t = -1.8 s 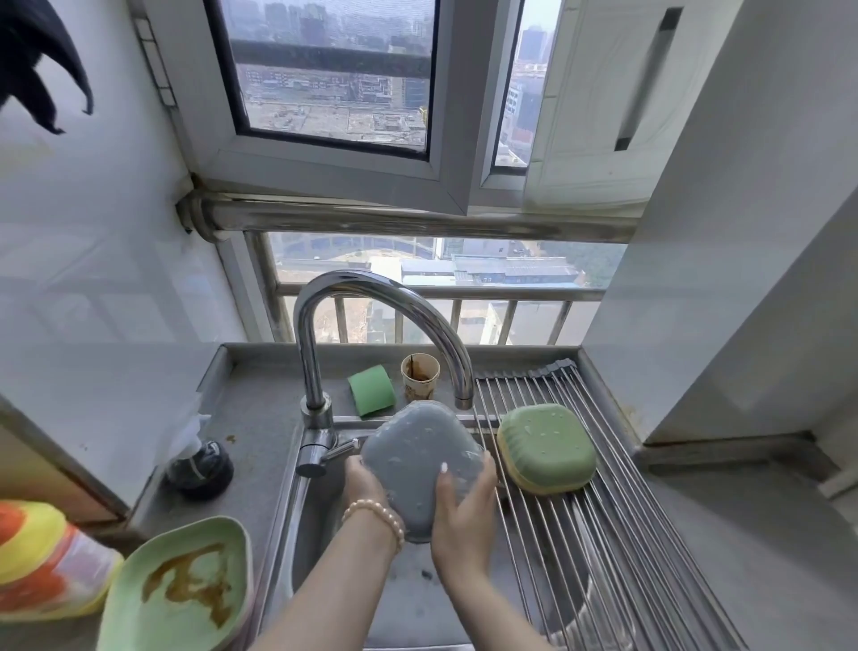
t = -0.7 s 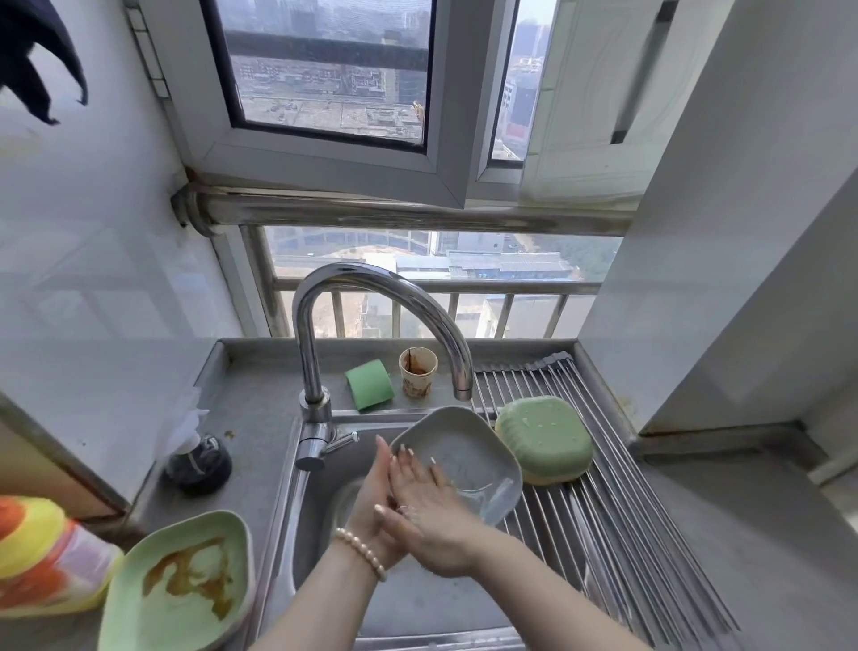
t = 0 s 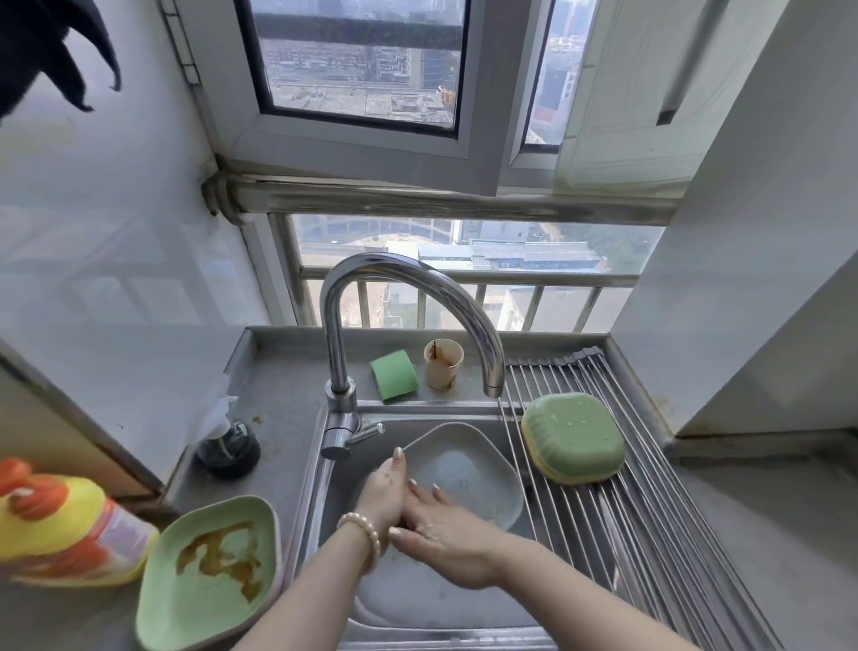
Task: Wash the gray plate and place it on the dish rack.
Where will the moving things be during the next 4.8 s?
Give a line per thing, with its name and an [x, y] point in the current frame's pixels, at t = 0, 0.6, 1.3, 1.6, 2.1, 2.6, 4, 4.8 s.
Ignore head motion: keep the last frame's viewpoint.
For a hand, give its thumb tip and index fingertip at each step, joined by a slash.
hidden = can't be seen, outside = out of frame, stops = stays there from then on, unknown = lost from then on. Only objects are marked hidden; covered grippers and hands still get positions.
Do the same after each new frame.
gray square plate: [457, 482] [431, 532] [437, 510] [467, 482] [466, 470] [482, 458] [462, 460] [445, 450]
left hand: [402, 448]/[421, 466] [384, 518]/[398, 505] [403, 477]/[416, 494] [413, 456]/[434, 472] [417, 445]/[438, 447] [426, 442]/[452, 440] [435, 417]/[432, 430] [377, 440]/[394, 456]
right hand: [387, 530]/[387, 479] [416, 448]/[411, 434] [397, 472]/[394, 473] [453, 513]/[474, 508] [477, 485]/[471, 462] [443, 454]/[468, 429] [470, 505]/[479, 477] [412, 482]/[401, 448]

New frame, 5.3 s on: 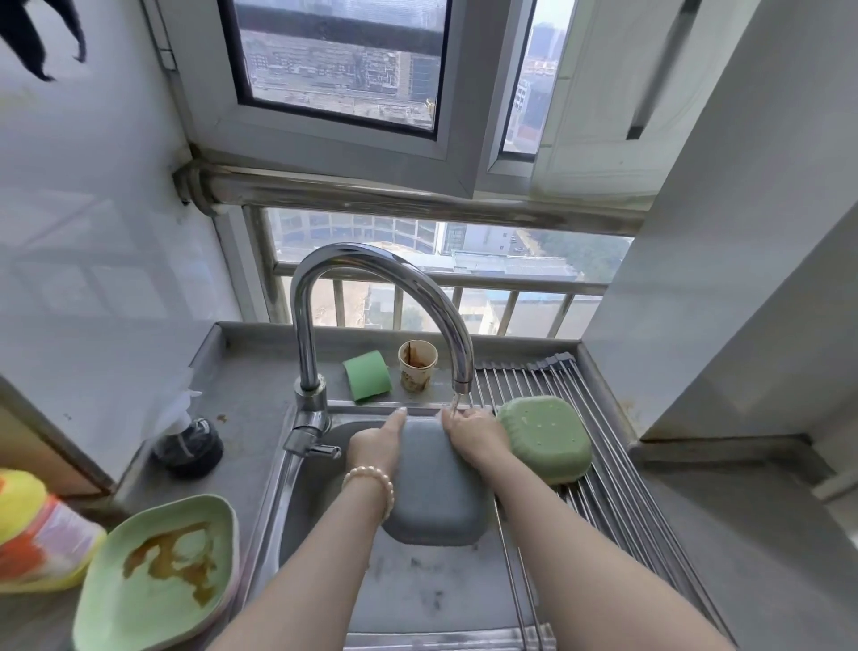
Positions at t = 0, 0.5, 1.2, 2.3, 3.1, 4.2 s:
gray square plate: [433, 481] [434, 496] [436, 480] [421, 443] [445, 496] [441, 491]
left hand: [403, 408]/[401, 441] [436, 411]/[429, 426] [454, 421]/[421, 409] [349, 425]/[357, 435] [450, 429]/[422, 423] [467, 410]/[449, 418]
right hand: [447, 407]/[452, 424] [456, 414]/[451, 436] [462, 412]/[458, 430] [394, 435]/[395, 424] [472, 424]/[471, 437] [476, 423]/[465, 441]

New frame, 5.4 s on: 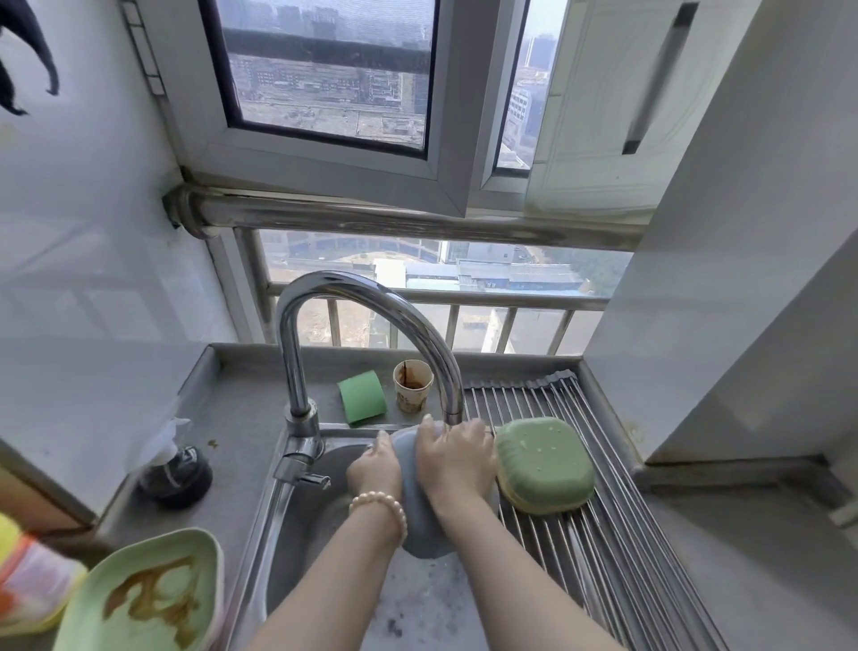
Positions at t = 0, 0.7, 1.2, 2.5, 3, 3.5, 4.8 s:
gray square plate: [429, 490] [405, 485] [414, 465] [441, 464] [456, 471] [457, 500] [434, 524]
left hand: [377, 436]/[382, 455] [352, 464]/[367, 474] [431, 470]/[359, 458] [429, 439]/[386, 428] [395, 452]/[422, 463] [489, 474]/[443, 421] [386, 461]/[399, 481]
right hand: [428, 418]/[451, 426] [408, 425]/[446, 445] [465, 453]/[452, 462] [500, 467]/[467, 483] [524, 461]/[488, 476] [504, 470]/[476, 489] [460, 438]/[453, 461]

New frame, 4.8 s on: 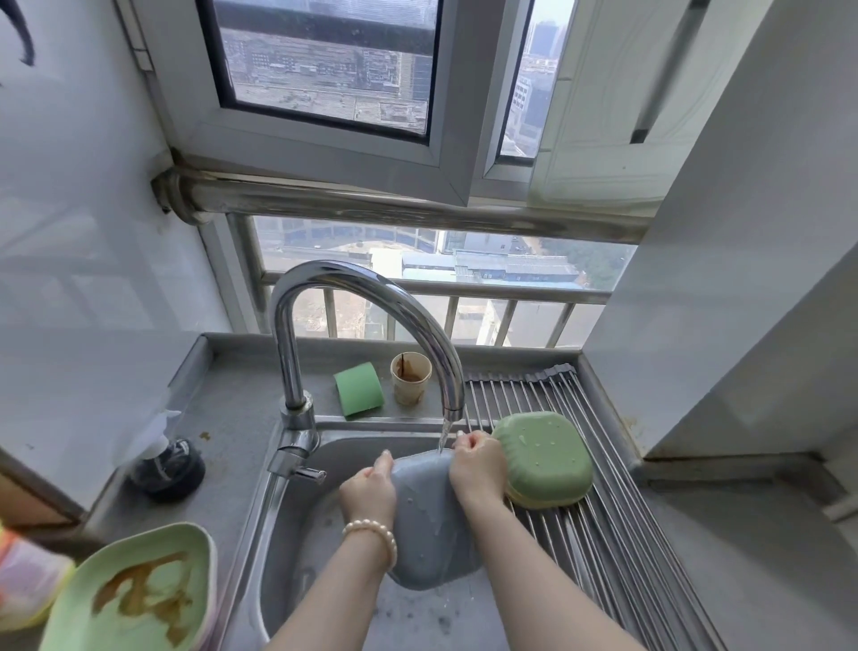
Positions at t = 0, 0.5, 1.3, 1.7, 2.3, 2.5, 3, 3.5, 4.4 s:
gray square plate: [432, 519] [420, 511] [430, 485] [411, 492] [446, 476] [432, 478] [436, 476] [413, 469] [394, 482]
left hand: [383, 455]/[396, 476] [373, 468]/[380, 491] [395, 457]/[376, 470] [397, 447]/[436, 489] [399, 466]/[428, 455] [381, 454]/[423, 474] [364, 465]/[384, 447] [356, 435]/[400, 446] [334, 452]/[365, 469]
right hand: [458, 432]/[452, 456] [436, 431]/[434, 464] [488, 438]/[458, 461] [431, 463]/[453, 510] [379, 489]/[418, 438] [382, 522]/[386, 490] [354, 485]/[381, 448] [402, 559]/[374, 529] [414, 545]/[424, 487]

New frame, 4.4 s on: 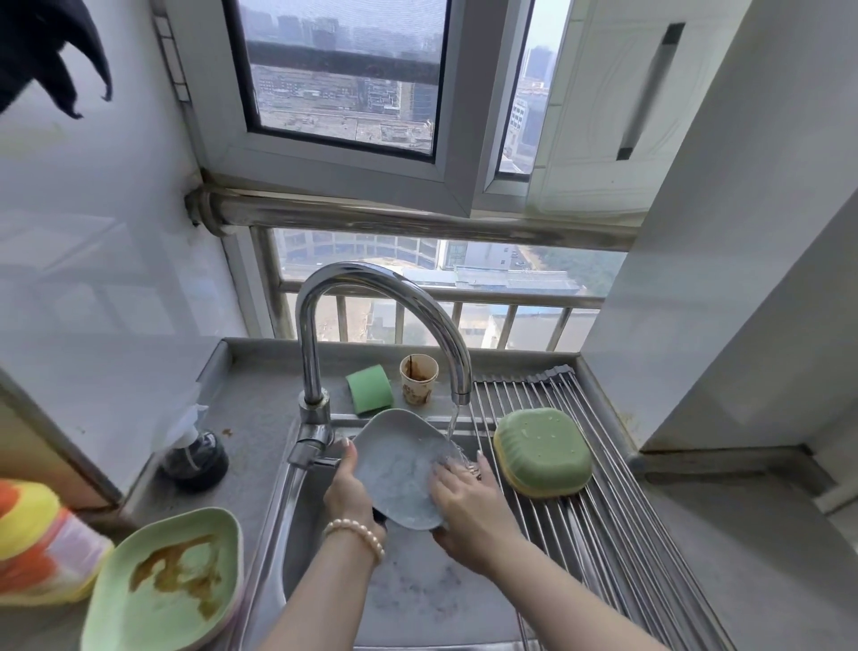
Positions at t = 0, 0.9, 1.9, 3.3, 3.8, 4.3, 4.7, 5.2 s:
gray square plate: [406, 468] [413, 465] [409, 472] [451, 464] [429, 455] [437, 459] [419, 466] [410, 464]
left hand: [352, 439]/[380, 457] [391, 471]/[419, 469] [379, 451]/[414, 456] unknown
right hand: [426, 527]/[434, 474] [440, 515]/[453, 461] [475, 551]/[457, 531] [378, 447]/[414, 427] [370, 483]/[382, 500] [419, 515]/[419, 522] [470, 528]/[455, 507] [427, 576]/[426, 543]

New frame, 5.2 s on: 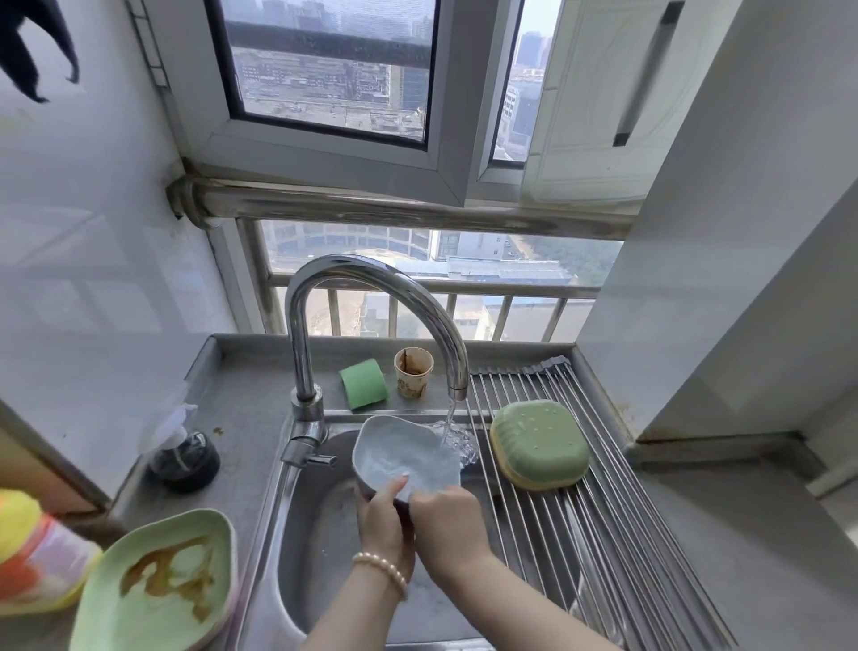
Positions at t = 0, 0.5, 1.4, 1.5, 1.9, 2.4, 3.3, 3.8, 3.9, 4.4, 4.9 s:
gray square plate: [406, 460] [406, 462] [432, 460] [435, 460] [438, 445] [429, 447] [443, 473] [448, 479] [457, 478] [454, 482] [447, 481]
left hand: [412, 481]/[395, 458] [375, 456]/[380, 448] [390, 446]/[408, 442] [385, 447]/[417, 450] [394, 438]/[436, 446] [403, 452]/[423, 454] [389, 415]/[399, 439] [416, 401]/[409, 423] [450, 420]/[439, 438] [471, 433]/[465, 423] [418, 413]/[417, 442]
right hand: [425, 573]/[424, 540] [449, 516]/[438, 479] [403, 470]/[439, 433] [405, 470]/[437, 431] [399, 497]/[403, 464] [416, 492]/[416, 498] [410, 441]/[426, 416] [475, 412]/[466, 430] [486, 409]/[476, 425] [496, 422]/[488, 430] [454, 406]/[452, 421]

